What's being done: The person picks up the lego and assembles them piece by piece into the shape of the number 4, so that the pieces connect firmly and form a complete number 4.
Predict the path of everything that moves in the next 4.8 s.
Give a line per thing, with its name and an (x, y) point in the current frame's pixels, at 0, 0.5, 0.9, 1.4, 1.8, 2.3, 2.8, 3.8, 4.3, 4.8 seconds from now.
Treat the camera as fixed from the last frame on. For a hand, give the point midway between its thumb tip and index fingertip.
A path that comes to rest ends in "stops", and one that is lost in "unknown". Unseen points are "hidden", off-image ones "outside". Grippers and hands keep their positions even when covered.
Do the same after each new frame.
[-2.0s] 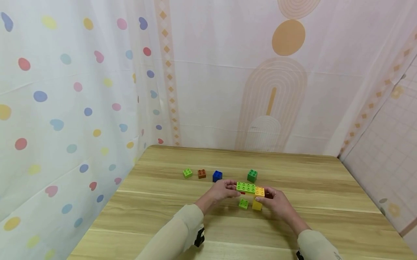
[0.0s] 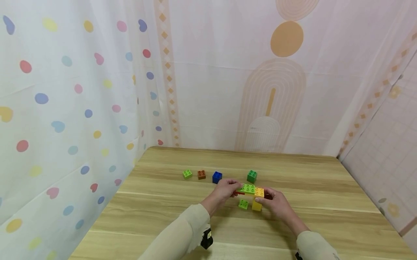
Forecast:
small lime green lego brick: (244, 204) (244, 204) (244, 204) (244, 204) (244, 204) (244, 204) (244, 204) (238, 197) (233, 189) (232, 181)
left hand: (232, 184) (232, 184) (223, 179) (220, 188) (226, 196) (232, 201) (233, 203) (227, 198) (222, 190) (221, 182)

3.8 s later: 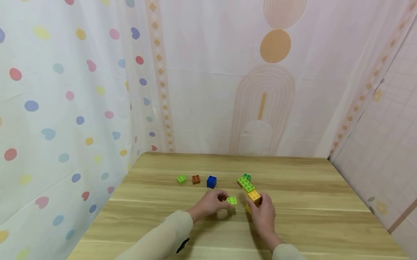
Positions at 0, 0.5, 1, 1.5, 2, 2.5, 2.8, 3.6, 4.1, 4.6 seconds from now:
yellow and lime lego assembly: (251, 193) (249, 194) (248, 196) (247, 197) (248, 197) (248, 199) stops
small lime green lego brick: (232, 200) (227, 192) (226, 184) (234, 180) (246, 183) (252, 190) (252, 192) stops
left hand: (221, 202) (216, 193) (215, 185) (223, 182) (236, 184) (241, 190) (241, 191) stops

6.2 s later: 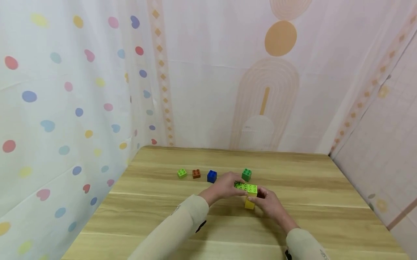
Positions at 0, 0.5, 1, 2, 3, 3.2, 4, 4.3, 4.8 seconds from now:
left hand: (238, 189) (237, 189) (240, 189) (234, 176) (207, 165) (204, 167) (203, 173) (203, 176) (203, 171)

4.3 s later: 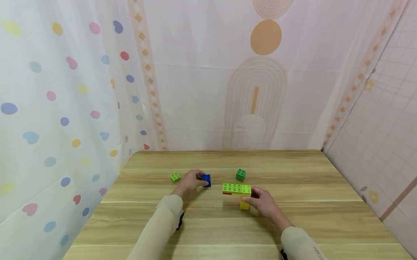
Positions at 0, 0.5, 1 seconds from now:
blue lego brick: (207, 181) (206, 174) (210, 167)
left hand: (198, 178) (196, 173) (201, 166)

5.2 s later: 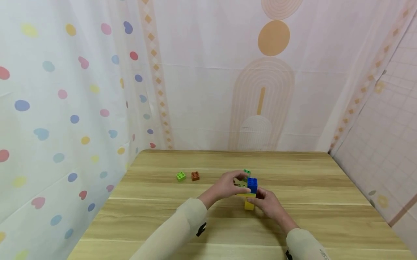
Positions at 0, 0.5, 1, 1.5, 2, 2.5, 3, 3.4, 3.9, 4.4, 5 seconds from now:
dark green lego brick: (247, 173) (247, 173) (247, 173) (247, 173) (247, 173) (247, 173) (247, 173) (246, 175) (251, 164) (244, 164) (236, 175)
left hand: (240, 182) (221, 186) (223, 190) stops
right hand: (237, 192) (237, 193) (237, 193) (246, 193) (254, 173) (245, 173) (239, 175) (240, 175) (244, 161) (238, 162) (229, 174)

